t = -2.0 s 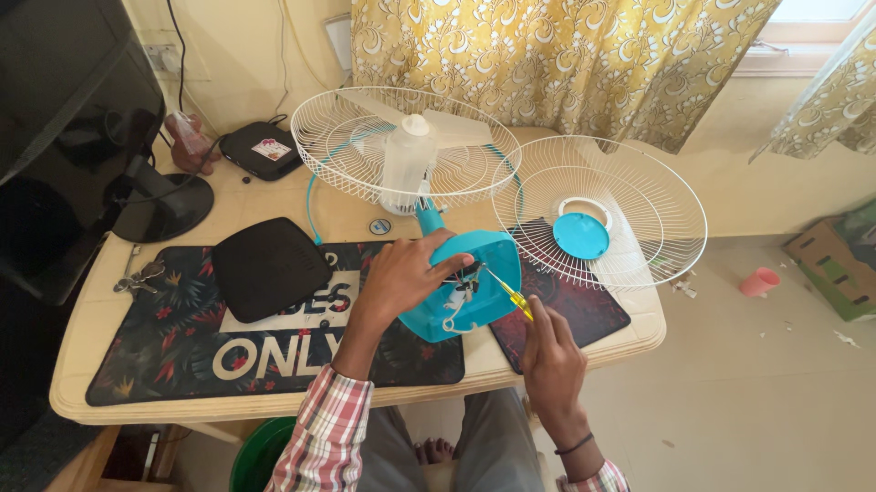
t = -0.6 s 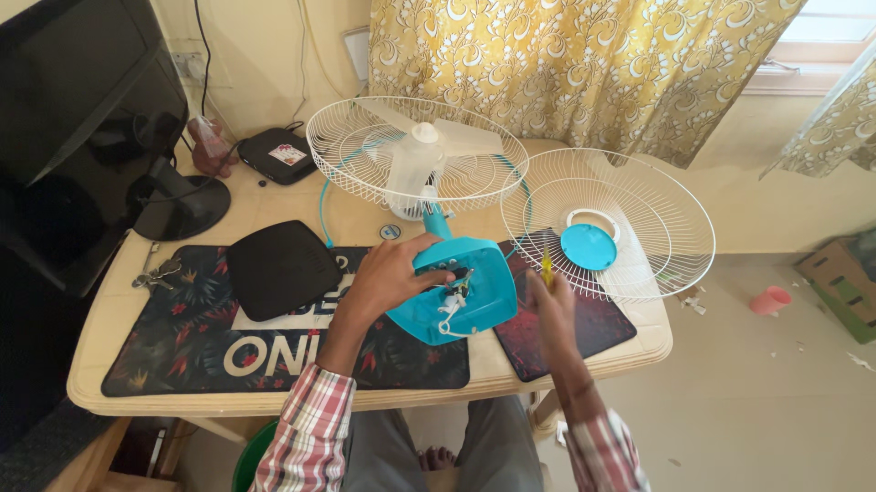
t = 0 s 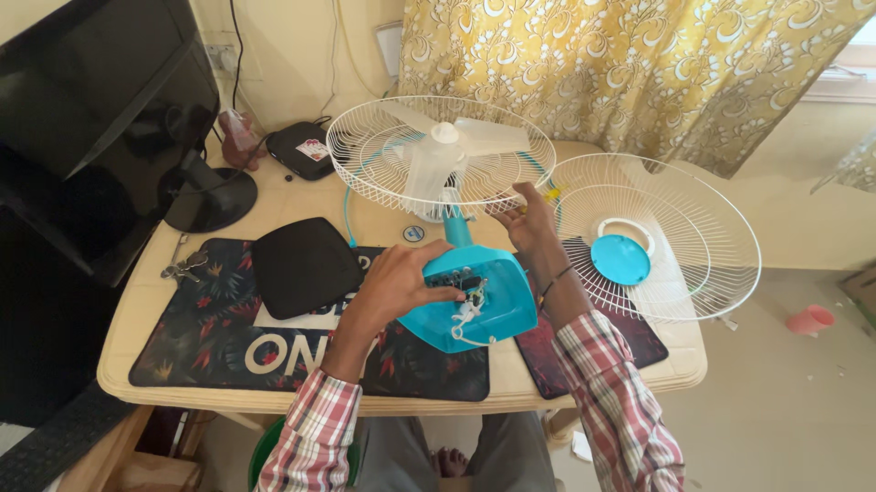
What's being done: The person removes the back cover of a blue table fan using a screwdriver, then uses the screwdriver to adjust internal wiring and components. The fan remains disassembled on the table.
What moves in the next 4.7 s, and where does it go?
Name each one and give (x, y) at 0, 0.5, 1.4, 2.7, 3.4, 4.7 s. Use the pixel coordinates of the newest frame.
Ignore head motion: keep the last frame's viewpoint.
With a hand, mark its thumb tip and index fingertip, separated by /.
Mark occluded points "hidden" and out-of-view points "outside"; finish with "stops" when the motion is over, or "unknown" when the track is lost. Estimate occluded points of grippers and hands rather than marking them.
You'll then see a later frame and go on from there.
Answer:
blue and white table fan: (456, 227) (453, 206) (445, 205) (452, 210) (454, 207) (453, 216)
yellow-handled screwdriver: (550, 195) (548, 182) (537, 305) (529, 324) (541, 297) (524, 305)
left hand: (463, 300)/(457, 254) (459, 266)/(451, 222) (459, 266)/(450, 220) (447, 280)/(433, 255) (444, 263)/(434, 256) (444, 272)/(434, 262)
right hand: (518, 183)/(511, 186) (515, 171)/(507, 172) (547, 317)/(541, 312) (547, 346)/(550, 327) (560, 323)/(565, 303) (537, 328)/(549, 311)

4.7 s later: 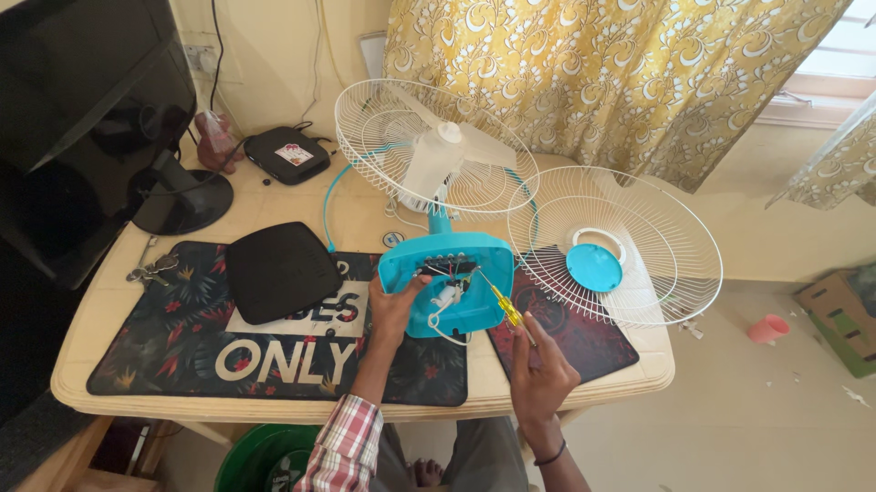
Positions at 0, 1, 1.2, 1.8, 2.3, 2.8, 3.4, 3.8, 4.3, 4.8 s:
yellow-handled screwdriver: (508, 307) (501, 309) (500, 310) (512, 312) (511, 298) (504, 285) (505, 289) (511, 293) stops
left hand: (429, 276)/(419, 265) (431, 278)/(422, 268) (432, 278)/(421, 268) (441, 278)/(434, 270) (443, 268)/(434, 264) (437, 256)/(429, 248) (437, 255)/(427, 250) (437, 257)/(428, 250) (434, 260)/(426, 256) (429, 264)/(423, 259)
right hand: (520, 330)/(532, 313) (510, 337)/(508, 321) (511, 338)/(507, 320) (509, 338)/(516, 316) (513, 322)/(522, 303) (505, 320)/(505, 290) (508, 314)/(516, 292) (517, 311)/(520, 303) (517, 315)/(523, 301) (527, 308)/(530, 294)

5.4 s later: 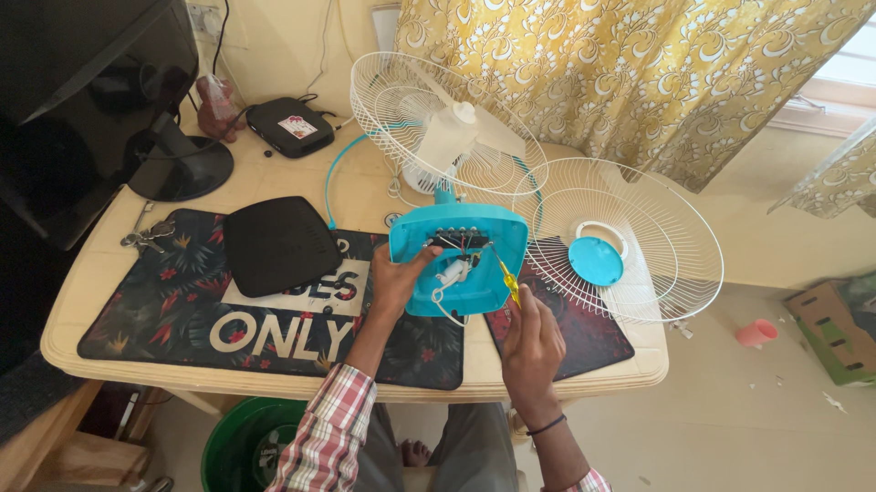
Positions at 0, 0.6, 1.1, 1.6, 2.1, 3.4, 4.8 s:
yellow-handled screwdriver: (511, 282) (509, 281) (514, 286) (516, 286) (514, 287) (517, 284) (528, 287)
right hand: (513, 306)/(524, 287) (519, 317)/(510, 288) (518, 309)/(529, 281) (523, 310)/(527, 275) (516, 310)/(529, 303) (523, 305)/(533, 285) (537, 304)/(541, 289)

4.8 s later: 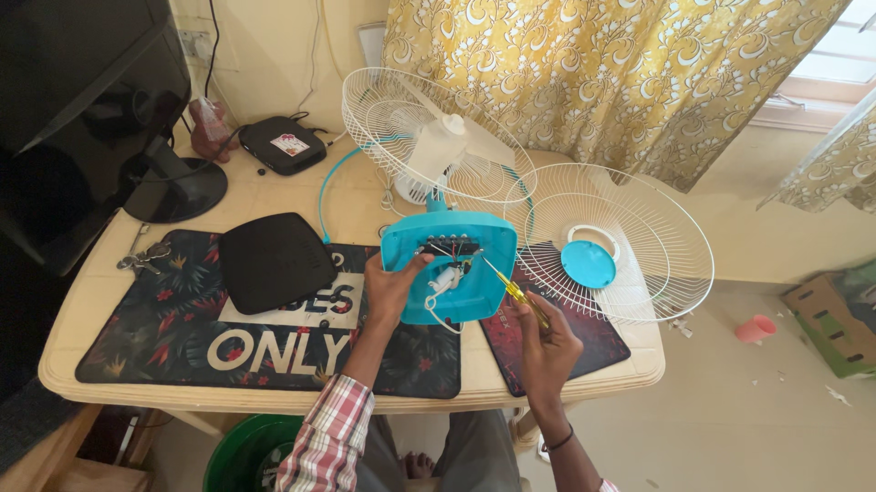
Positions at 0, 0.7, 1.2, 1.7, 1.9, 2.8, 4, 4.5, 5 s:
yellow-handled screwdriver: (515, 291) (516, 289) (514, 287) (512, 287) (512, 287) (496, 286) (506, 283) stops
right hand: (524, 308)/(528, 292) (527, 305)/(530, 290) (525, 303)/(528, 289) (524, 301)/(526, 288) (520, 301)/(524, 287) (500, 313)/(497, 298) (516, 303)/(515, 274) (511, 314)/(503, 277) (503, 305)/(500, 277)

